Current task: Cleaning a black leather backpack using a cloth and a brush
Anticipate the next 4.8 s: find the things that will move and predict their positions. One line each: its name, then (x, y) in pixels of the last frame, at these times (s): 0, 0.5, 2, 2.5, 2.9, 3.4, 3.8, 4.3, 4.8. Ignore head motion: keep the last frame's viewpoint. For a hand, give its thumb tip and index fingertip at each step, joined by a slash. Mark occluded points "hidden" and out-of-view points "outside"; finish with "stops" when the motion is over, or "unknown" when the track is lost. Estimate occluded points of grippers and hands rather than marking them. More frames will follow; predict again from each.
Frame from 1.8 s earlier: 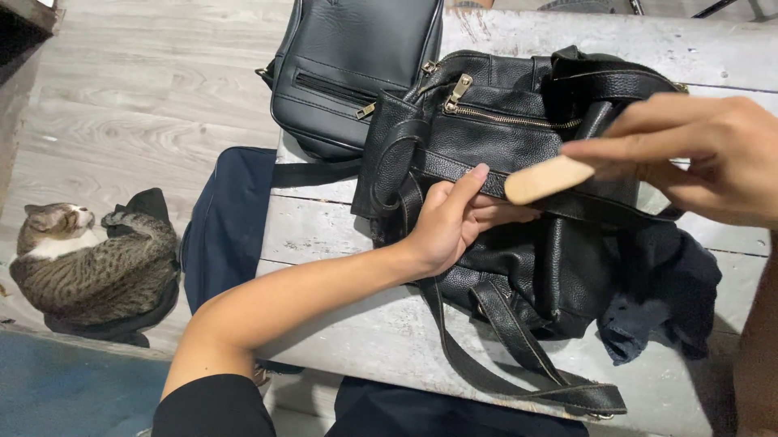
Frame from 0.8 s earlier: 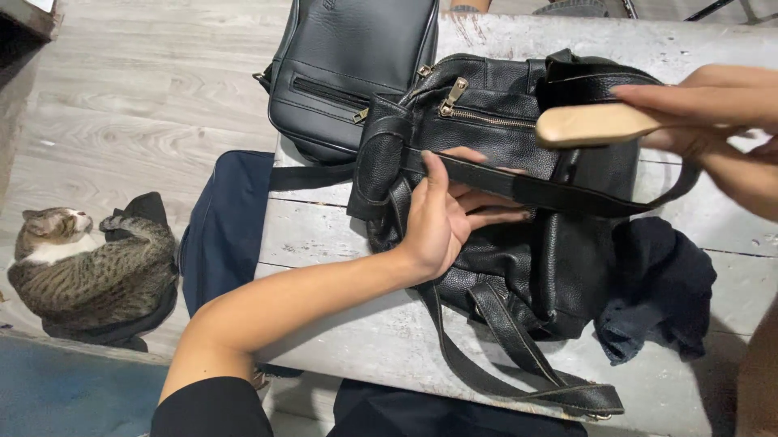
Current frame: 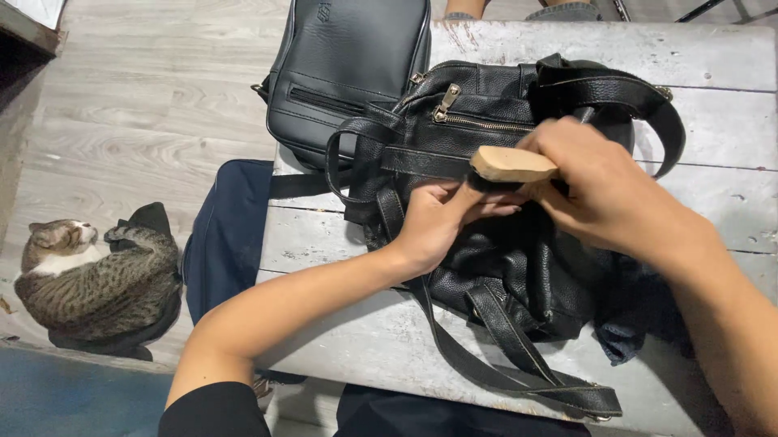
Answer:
wooden cleaning brush: (529, 166) (507, 186) (537, 148) (533, 162) (559, 145) (559, 134) (535, 138) (524, 177) (528, 177)
left hand: (482, 182)/(504, 178) (443, 150)/(462, 176) (436, 147)/(489, 170) (434, 146)/(481, 183) (431, 144)/(484, 164) (416, 144)/(476, 157) (473, 160)/(504, 157) (445, 150)/(449, 204) (446, 150)/(470, 180)
right hand: (532, 183)/(528, 172) (528, 205)/(498, 160) (552, 169)/(541, 130) (561, 179)/(539, 144) (581, 165)/(574, 135) (549, 187)/(562, 157) (530, 171)/(560, 175) (534, 188)/(578, 191) (534, 192)/(581, 190)

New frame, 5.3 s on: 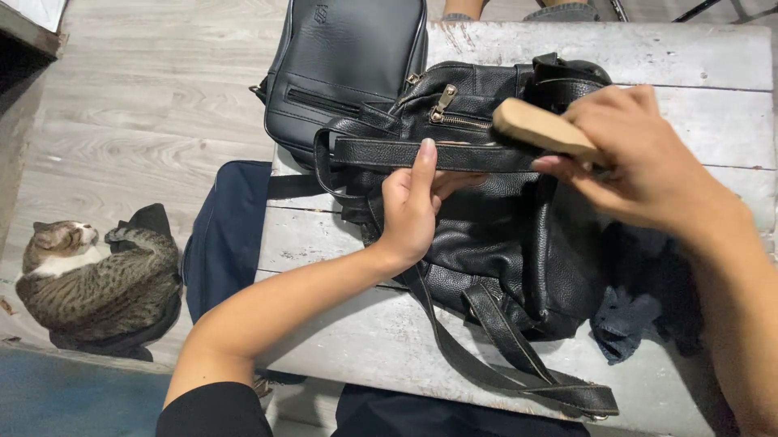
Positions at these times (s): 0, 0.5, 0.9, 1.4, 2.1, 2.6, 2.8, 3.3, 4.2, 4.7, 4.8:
wooden cleaning brush: (556, 134) (510, 181) (525, 155) (533, 166) (515, 152) (525, 158) (528, 156) (520, 187) (513, 161) (515, 163) (534, 143)
left hand: (426, 147)/(474, 162) (454, 151)/(487, 166) (443, 148)/(481, 155) (434, 148)/(475, 154) (489, 177)/(500, 173) (448, 149)/(482, 169) (443, 147)/(474, 181) (440, 145)/(460, 185) (456, 167)/(492, 176) (439, 150)/(480, 167) (439, 147)/(479, 163)
right hand: (548, 172)/(579, 162) (509, 199)/(553, 188) (525, 169)/(576, 177) (535, 184)/(590, 186) (529, 188)/(548, 183) (524, 165)/(585, 174) (532, 164)/(586, 177) (524, 199)/(578, 192) (508, 209)/(559, 173) (519, 176)/(572, 175) (531, 158)/(591, 162)

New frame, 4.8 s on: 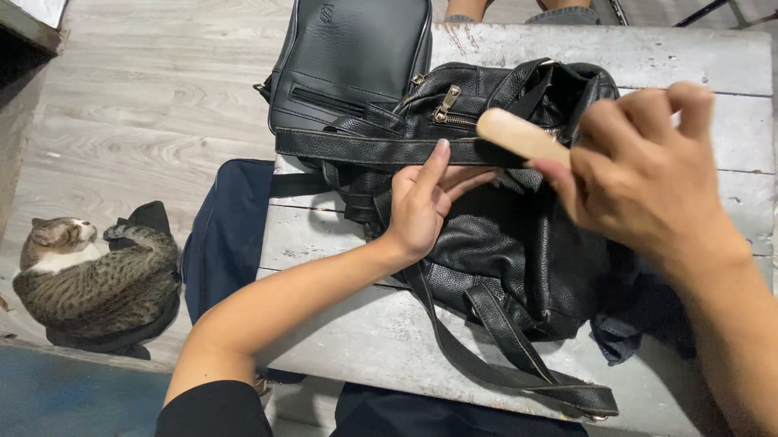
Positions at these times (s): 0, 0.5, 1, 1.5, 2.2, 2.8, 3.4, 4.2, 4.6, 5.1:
wooden cleaning brush: (536, 143) (572, 120) (530, 158) (524, 156) (524, 172) (526, 158) (502, 173) (528, 180) (532, 159) (525, 154)
left hand: (442, 147)/(481, 163) (431, 139)/(482, 145) (478, 170)/(495, 171) (445, 145)/(485, 170) (429, 140)/(466, 148) (440, 141)/(475, 162) (495, 194)/(494, 191) (470, 161)/(482, 149) (466, 161)/(476, 152) (463, 158)/(476, 143)
right hand: (533, 159)/(593, 163) (553, 167)/(619, 159) (527, 182)/(556, 171) (528, 165)/(594, 188) (544, 170)/(596, 182) (525, 200)/(552, 179) (520, 189)/(529, 174) (546, 193)/(603, 197) (546, 176)/(602, 190) (535, 169)/(594, 188)

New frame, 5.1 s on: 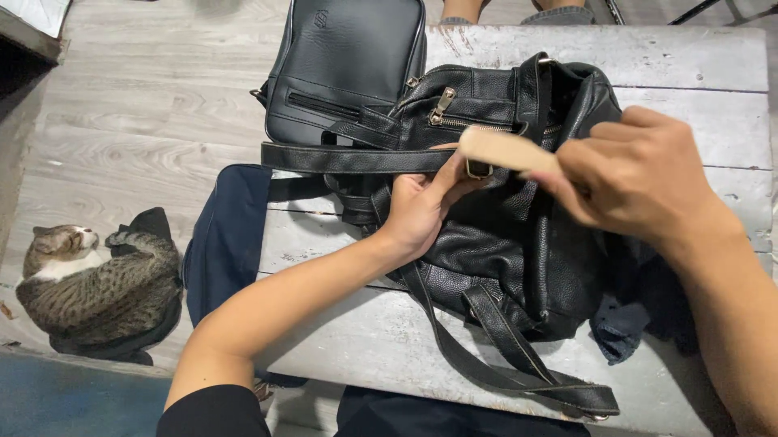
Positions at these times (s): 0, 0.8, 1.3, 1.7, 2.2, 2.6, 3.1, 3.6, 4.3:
wooden cleaning brush: (520, 154) (509, 168) (497, 177) (529, 140) (497, 151) (525, 117) (485, 165) (513, 129) (512, 157)
left hand: (458, 159)/(471, 144) (459, 168)/(467, 152) (490, 210)/(477, 172) (467, 181)/(446, 157) (442, 166)/(423, 163) (443, 178)/(423, 165) (437, 183)/(428, 167) (450, 181)/(444, 158) (467, 200)/(483, 203)
right hand: (530, 169)/(589, 187) (527, 178)/(547, 175) (523, 167)/(548, 174) (538, 181)/(569, 161) (521, 174)/(561, 197) (538, 141)/(579, 176) (502, 193)/(545, 219) (535, 166)/(575, 190) (543, 166)/(538, 152)

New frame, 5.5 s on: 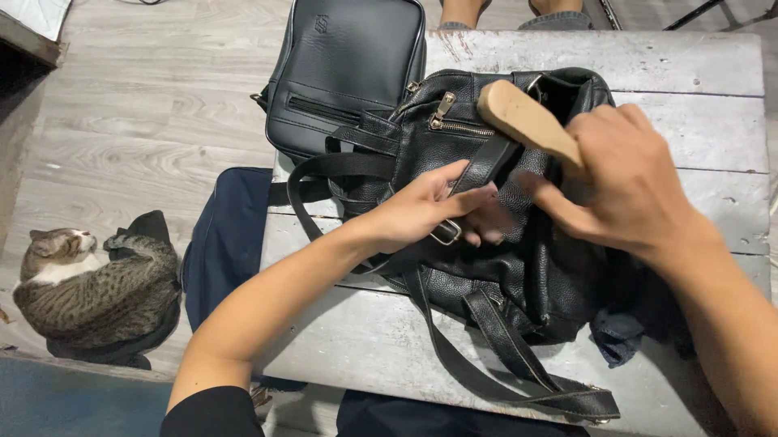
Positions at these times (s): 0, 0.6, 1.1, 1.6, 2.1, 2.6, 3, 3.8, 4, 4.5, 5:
wooden cleaning brush: (535, 126) (528, 131) (515, 172) (516, 184) (520, 170) (529, 159) (553, 139) (542, 141) (533, 160) (534, 165) (536, 170)
left hand: (489, 193)/(501, 191) (479, 225)/(500, 142) (476, 237)/(501, 154) (475, 214)/(492, 156) (488, 208)/(496, 194) (496, 223)/(508, 179) (487, 180)/(499, 189) (480, 154)/(486, 178) (481, 182)/(498, 168) (484, 201)/(500, 208) (487, 206)/(503, 208)
right hand: (525, 176)/(578, 167) (544, 154)/(578, 164) (538, 194)/(527, 185) (537, 202)/(551, 213) (537, 191)/(572, 205) (547, 178)/(584, 194) (567, 156)/(603, 183) (555, 162)/(596, 179) (546, 175)/(597, 194) (543, 175)/(597, 203) (540, 180)/(588, 210)

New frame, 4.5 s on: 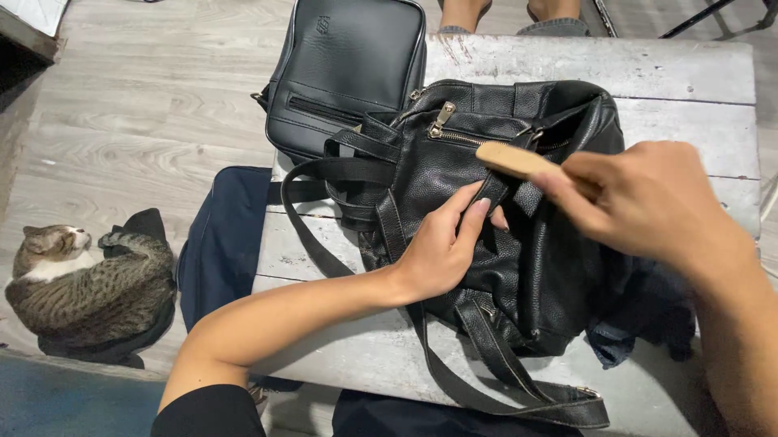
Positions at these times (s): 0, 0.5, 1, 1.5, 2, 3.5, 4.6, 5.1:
wooden cleaning brush: (532, 168) (534, 173) (528, 181) (528, 190) (522, 192) (627, 154) stops
dark navy cloth: (642, 311) (642, 311) (642, 311) (642, 311) (642, 311) (642, 311) (642, 311) (445, 274)
left hand: (484, 202)/(498, 210) (487, 207)/(502, 210) (483, 207)/(502, 202) (481, 208)/(497, 209) (479, 207)/(495, 207) (469, 177)/(484, 191) (462, 174)/(491, 201) (447, 161)/(505, 190)
right hand: (541, 178)/(594, 206) (538, 183)/(585, 213) (533, 196)/(583, 230) (534, 206)/(561, 227) (533, 209)/(566, 233) (608, 318)/(543, 260) (638, 327)/(627, 254) (478, 286)/(451, 247)

